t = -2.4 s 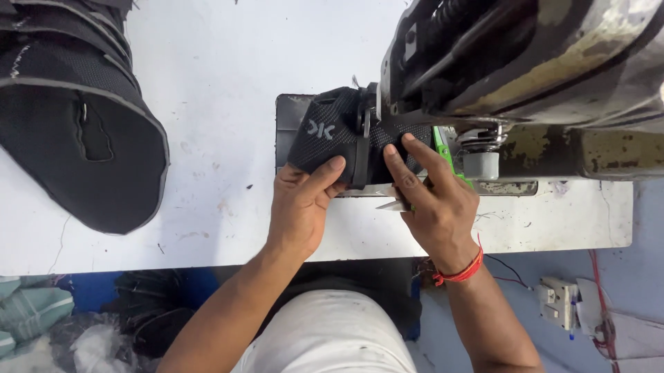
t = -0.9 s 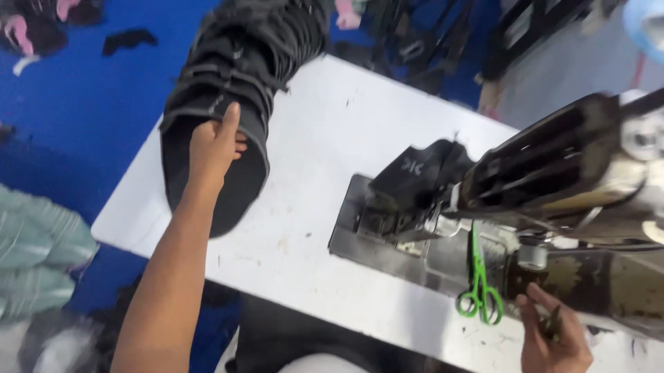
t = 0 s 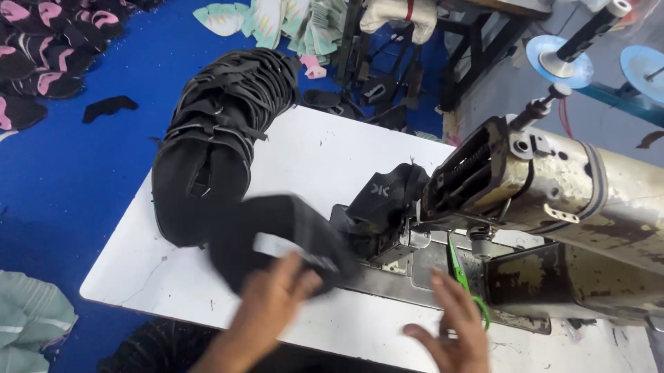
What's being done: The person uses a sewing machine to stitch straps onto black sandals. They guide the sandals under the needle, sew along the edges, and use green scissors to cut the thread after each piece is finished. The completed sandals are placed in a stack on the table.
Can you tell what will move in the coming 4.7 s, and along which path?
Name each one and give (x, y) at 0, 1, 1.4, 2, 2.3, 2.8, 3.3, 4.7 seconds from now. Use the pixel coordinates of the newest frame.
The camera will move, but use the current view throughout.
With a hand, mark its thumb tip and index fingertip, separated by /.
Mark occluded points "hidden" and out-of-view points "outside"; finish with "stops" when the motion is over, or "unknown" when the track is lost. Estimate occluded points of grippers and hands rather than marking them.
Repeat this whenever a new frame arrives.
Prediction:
black shoe upper with strap: (280, 247) (343, 279) (408, 321) (401, 278) (398, 266) (398, 257) (401, 243) (396, 251)
small metal thread snips: hidden hidden (458, 316) (452, 263) (439, 273) (415, 291) (387, 312) (409, 363)
left hand: (311, 271)/(295, 259) (339, 265)/(336, 258) (415, 298)/(415, 290) (400, 272)/(388, 272) (399, 261)/(387, 261) (398, 255)/(383, 251) (398, 251)/(382, 242) (382, 281)/(390, 242)
right hand: (414, 324)/(428, 282) outside (426, 334)/(443, 298) (420, 270)/(439, 255) (424, 262)/(423, 249) (436, 251)/(423, 242) (391, 296)/(385, 269) (389, 327)/(398, 311)

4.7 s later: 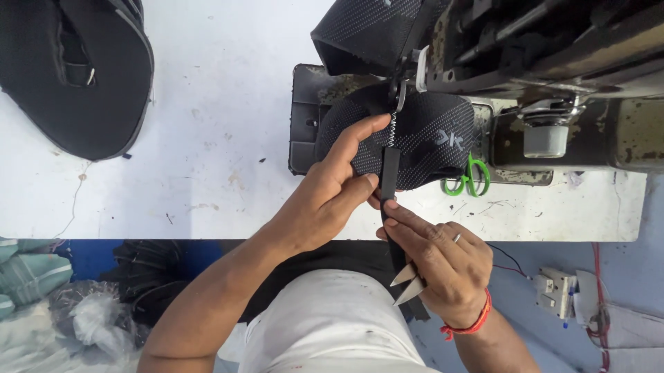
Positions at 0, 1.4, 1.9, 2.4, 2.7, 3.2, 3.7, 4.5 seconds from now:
black shoe upper with strap: (394, 137) (386, 115) (383, 112) (383, 113) (387, 112) (376, 131) (373, 93) (375, 92)
small metal thread snips: (409, 283) (449, 144) (450, 129) (451, 115) (451, 108) (448, 135) (445, 163) (425, 150)
left hand: (371, 177)/(383, 115) (389, 127)/(378, 80) (387, 114)/(377, 65) (393, 115)/(384, 70) (394, 110)/(382, 63) (369, 59)/(368, 58) (379, 100)/(381, 87) (372, 103)/(366, 105)
right hand: (382, 236)/(394, 219) (423, 117)/(427, 99) (431, 100)/(433, 97) (434, 98)/(436, 95) (436, 93)/(441, 85) (446, 122)/(431, 140) (454, 139)/(443, 117) (423, 141)/(435, 97)

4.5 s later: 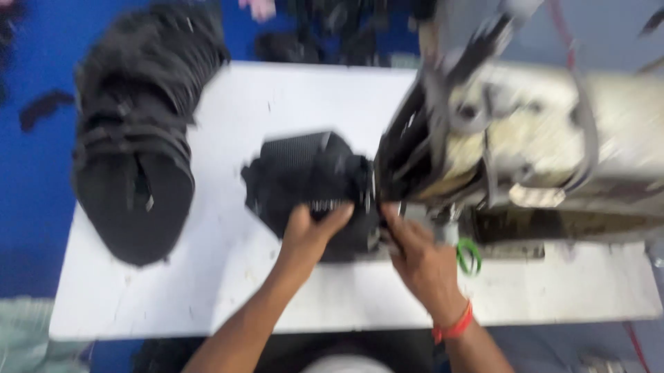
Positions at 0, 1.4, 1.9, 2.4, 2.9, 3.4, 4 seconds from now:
black shoe upper with strap: (285, 171) (259, 201) (241, 102) hidden hidden hidden hidden
black shoe upper with strap: (344, 202) (337, 210) (352, 226) (345, 233) (332, 217) (332, 218) (327, 194)
small metal thread snips: (387, 241) hidden (338, 287) (368, 272) (367, 263) (375, 280) (378, 246)
left hand: (346, 209)/(344, 210) (273, 242)/(246, 255) (233, 210)/(197, 185) (340, 250)/(342, 222) (340, 238)/(339, 218) (331, 244)/(327, 219) (335, 209)/(334, 193)
right hand: (387, 234)/(384, 204) (300, 242)/(327, 242) (310, 303)/(340, 271) (367, 278)/(367, 248) (372, 255)/(363, 223) (376, 255)/(368, 233) (386, 231)/(371, 208)

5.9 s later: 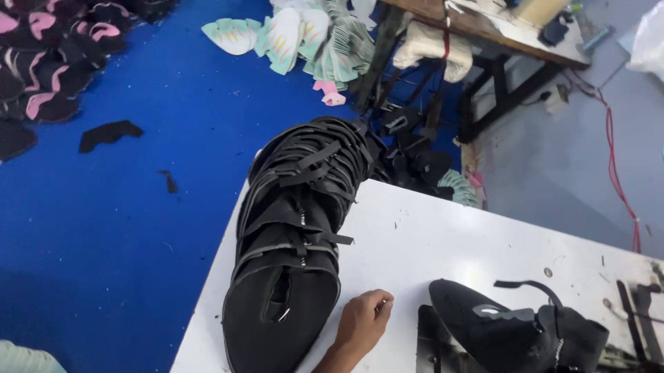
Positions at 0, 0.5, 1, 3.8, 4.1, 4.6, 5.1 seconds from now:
black shoe upper with strap: (278, 316) (278, 316) (278, 316) outside outside outside outside
left hand: (391, 304)/(391, 302) (390, 296)/(389, 294) (389, 294)/(389, 292) outside outside outside outside

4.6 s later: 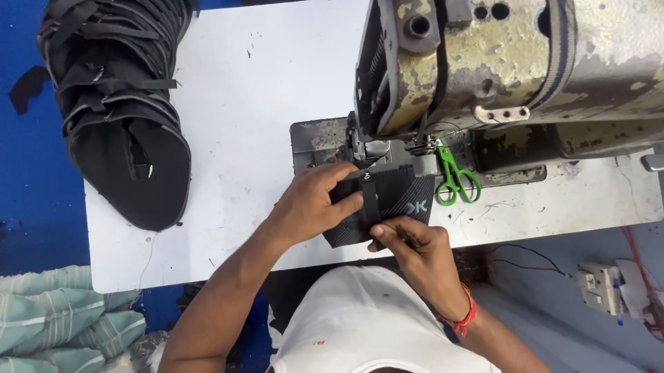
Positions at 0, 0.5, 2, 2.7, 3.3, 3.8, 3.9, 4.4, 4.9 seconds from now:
black shoe upper with strap: (376, 205) (369, 194) (357, 205) (353, 189) (351, 183) (340, 182) (338, 181) (344, 179) (346, 178)
small metal thread snips: hidden hidden (397, 178) hidden hidden (373, 248) (372, 247) (363, 248) (367, 247)
left hand: (361, 200)/(357, 170) (363, 184)/(355, 180) (354, 181)/(355, 177) (350, 174)/(344, 163) (348, 175)/(338, 146) (334, 211)/(329, 182) (331, 202)/(328, 182) (335, 202)/(333, 184) (342, 198)/(333, 179)
right hand: (378, 232)/(374, 233) (381, 228)/(375, 217) (374, 186)/(384, 153) (374, 157)/(371, 143) (392, 175)/(394, 162) (361, 221)/(346, 208) (364, 219)/(346, 207) (353, 225)/(347, 208) (356, 231)/(350, 208)

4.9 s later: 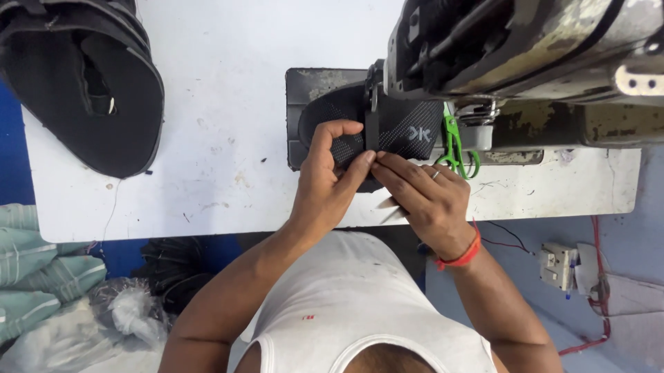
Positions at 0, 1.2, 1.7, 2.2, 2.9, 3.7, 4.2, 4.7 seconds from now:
black shoe upper with strap: (371, 130) (368, 116) (371, 112) (387, 124) (361, 95) (363, 88) (347, 110) (344, 95)
small metal thread snips: (393, 209) (426, 126) hidden hidden (411, 134) (411, 132) (394, 172) (398, 163)
left hand: (368, 152)/(360, 129) (374, 106)/(356, 79) (376, 102)/(357, 74) (373, 78)/(367, 75) (370, 106)/(356, 69) (364, 72)/(363, 51) (364, 141)/(363, 120) (361, 128)/(360, 112)
right hand: (382, 191)/(378, 164) (420, 115)/(408, 91) (416, 106)/(413, 100) (459, 94)/(463, 90) (417, 137)/(404, 91) (409, 135)/(412, 91) (392, 153)/(378, 127) (397, 141)/(384, 116)

